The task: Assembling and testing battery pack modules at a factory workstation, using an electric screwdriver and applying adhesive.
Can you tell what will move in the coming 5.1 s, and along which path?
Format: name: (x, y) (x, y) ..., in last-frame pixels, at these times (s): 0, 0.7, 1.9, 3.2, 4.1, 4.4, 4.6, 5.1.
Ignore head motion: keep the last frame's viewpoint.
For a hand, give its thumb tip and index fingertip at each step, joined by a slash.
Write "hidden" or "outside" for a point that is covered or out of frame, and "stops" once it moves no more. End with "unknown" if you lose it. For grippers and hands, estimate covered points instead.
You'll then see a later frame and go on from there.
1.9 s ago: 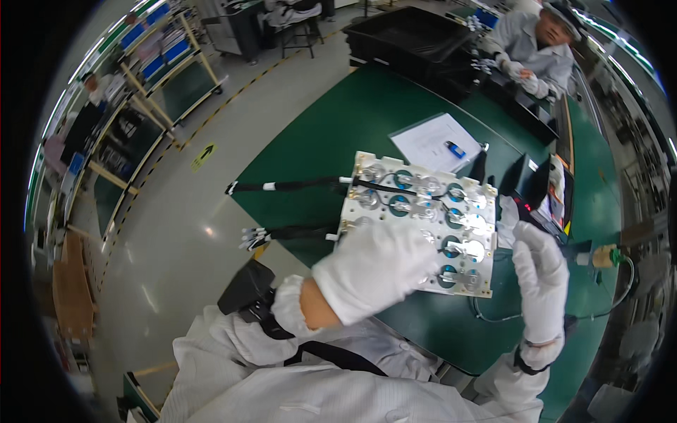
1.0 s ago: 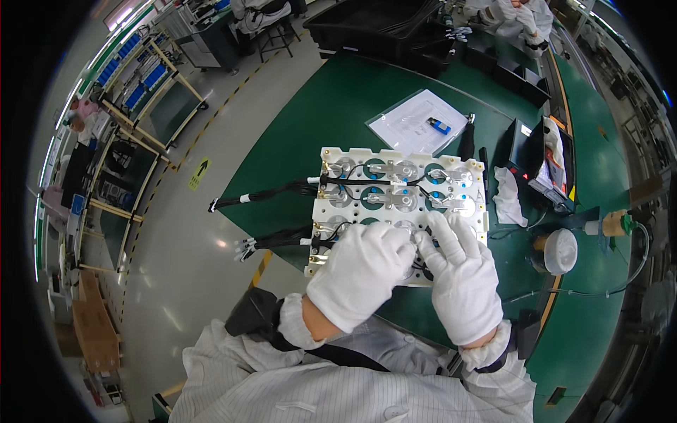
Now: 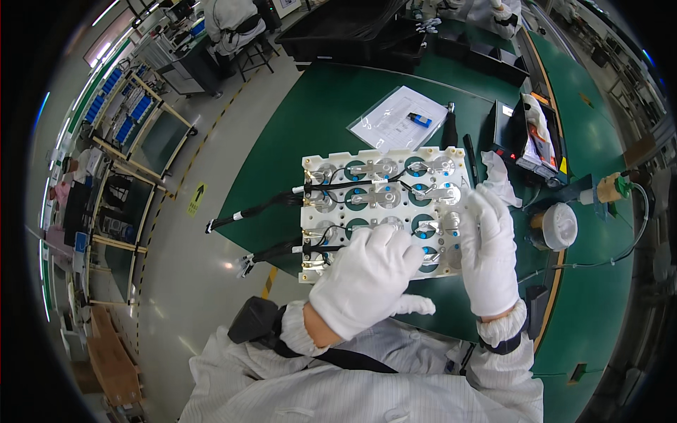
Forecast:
glue dispenser syringe with green cap and hose: (609, 189) (609, 189) (608, 185) (445, 228) (514, 226) (506, 219) stops
left hand: (430, 301)/(414, 251) (392, 250)/(399, 237) (403, 292)/(390, 247) (406, 268)/(400, 246) (393, 281)/(385, 248) (372, 293)/(344, 253) (372, 295)/(349, 260) (374, 293)/(345, 260)
right hand: (463, 224)/(471, 197) (414, 256)/(419, 255) (600, 183)/(601, 169) (443, 226)/(445, 219) (503, 212)/(511, 200) (496, 225)/(496, 199) (488, 228)/(500, 194) (483, 224)/(500, 192)

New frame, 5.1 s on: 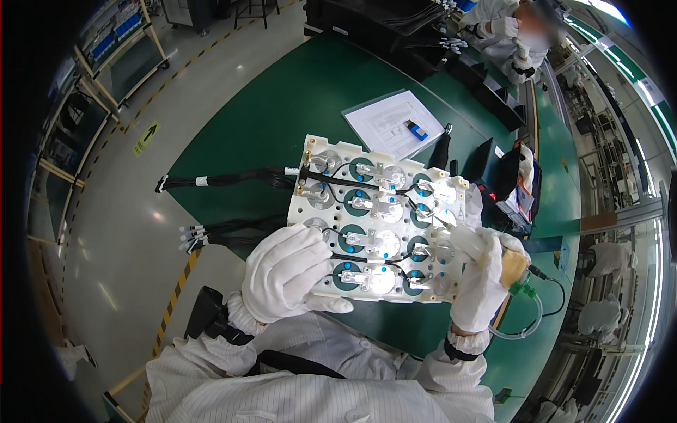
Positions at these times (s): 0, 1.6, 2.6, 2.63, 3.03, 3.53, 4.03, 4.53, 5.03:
battery pack module with blue cells, white frame and black cables: (374, 222) (374, 222) (374, 222) (374, 222) (374, 221) (378, 239) (386, 269) (384, 272) (384, 276)
glue dispenser syringe with green cap and hose: (497, 259) (442, 327) (488, 310) (488, 310) (486, 312) (539, 289) (527, 280) (530, 290) (538, 290)
left hand: (350, 306)/(324, 264) (349, 302)/(318, 264) (336, 149)/(324, 133) (344, 140)/(327, 125) (387, 159)/(348, 156) (390, 173)/(358, 163) (386, 259)/(372, 232) (381, 275)/(374, 243) (382, 279)/(377, 247)
right hand: (465, 256)/(491, 233) (414, 319)/(443, 319) (497, 297)/(498, 287) (497, 296)/(497, 286) (490, 306)/(495, 285) (561, 279)/(552, 262) (555, 258)/(538, 249) (552, 275)/(535, 261) (554, 268)/(541, 252)

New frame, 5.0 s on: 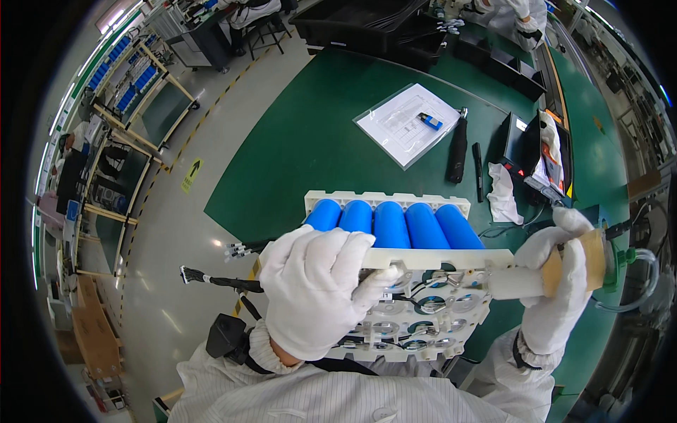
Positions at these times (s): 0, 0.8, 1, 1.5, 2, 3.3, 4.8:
glue dispenser syringe with green cap and hose: (556, 273) (394, 297) (386, 297) (432, 306) (439, 346) (461, 357) (385, 349)
left hand: (383, 271)/(367, 240) (395, 283)/(374, 252) (396, 286)/(372, 254) (396, 285)/(372, 253) (394, 280)/(369, 247) (391, 279)/(366, 246) (399, 271)/(371, 246)
right hand: (571, 243)/(558, 225) (456, 272)/(468, 265) (450, 271)/(461, 263) (485, 273)/(490, 239) (513, 333)/(517, 317) (529, 332)/(523, 319) (444, 338)/(454, 313)

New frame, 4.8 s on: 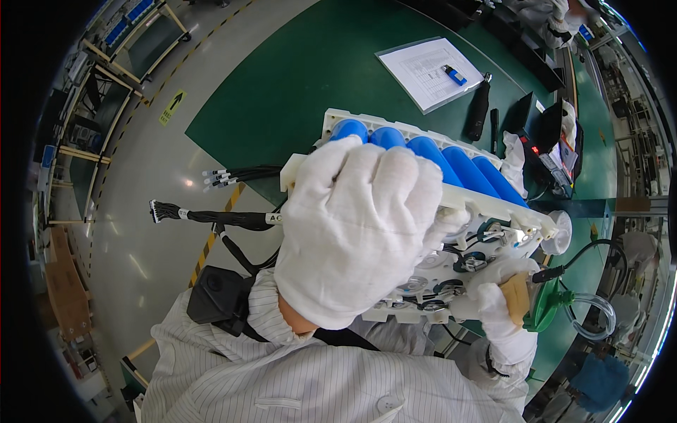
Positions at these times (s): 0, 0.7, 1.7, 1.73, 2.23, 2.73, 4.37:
battery pack module with blue cells, white frame and black cables: (418, 214) (416, 214) (396, 171) (399, 173) (410, 173) (410, 173) (388, 128)
glue dispenser syringe with green cap and hose: (510, 300) (622, 318) (608, 225) (609, 226) (615, 226) stops
left hand: (443, 213)/(422, 176) (436, 206)/(419, 163) (426, 115)/(387, 98) (425, 112)/(389, 93) (285, 236)/(277, 224) (262, 203)/(253, 196) (285, 173)/(292, 157)
right hand: (467, 298)/(480, 271) (618, 301)/(633, 289) (604, 212)/(601, 216) (605, 220)/(605, 224) (479, 247)/(486, 229) (456, 256)/(472, 235) (470, 127)/(472, 150)

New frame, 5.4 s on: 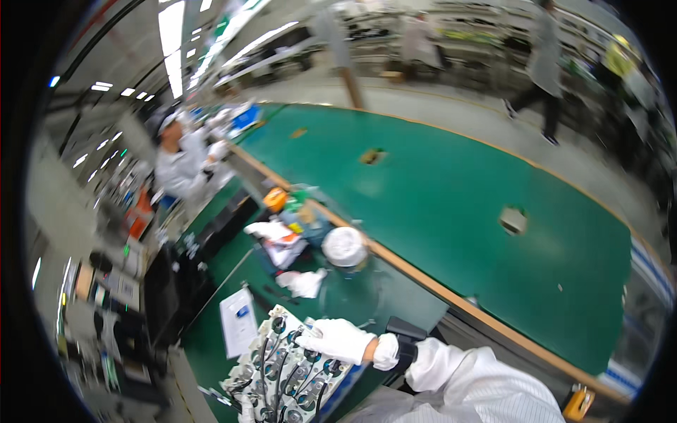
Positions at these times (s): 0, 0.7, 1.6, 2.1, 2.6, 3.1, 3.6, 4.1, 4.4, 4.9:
battery pack module with blue cells, white frame and black cables: (291, 370) (597, 248) (615, 263) (626, 274) stops
paper checklist in clear plastic sleeve: (238, 321) (238, 321) (241, 321) (190, 288) (635, 234) (645, 267) stops
left hand: (269, 401)/(276, 396) (569, 288)/(570, 296) (245, 340)/(228, 349) (175, 339)/(175, 325) (573, 252)/(564, 246) (478, 285)/(472, 272) (394, 319)/(386, 302) (388, 330)/(387, 302) (389, 333)/(387, 309) (387, 331)/(385, 308)
right hand: (303, 345)/(320, 345) (610, 232)/(612, 242) unknown

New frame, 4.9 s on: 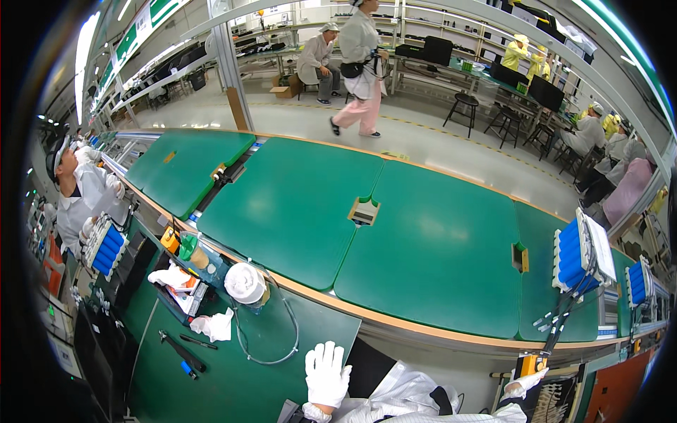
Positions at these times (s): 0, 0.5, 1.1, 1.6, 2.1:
left hand: (350, 371)/(339, 350) (342, 366)/(332, 348) (335, 364)/(326, 345) stops
right hand: (548, 367)/(542, 365) (538, 372)/(533, 368) (533, 372)/(530, 370) (530, 370)/(526, 370) (525, 367)/(525, 372)

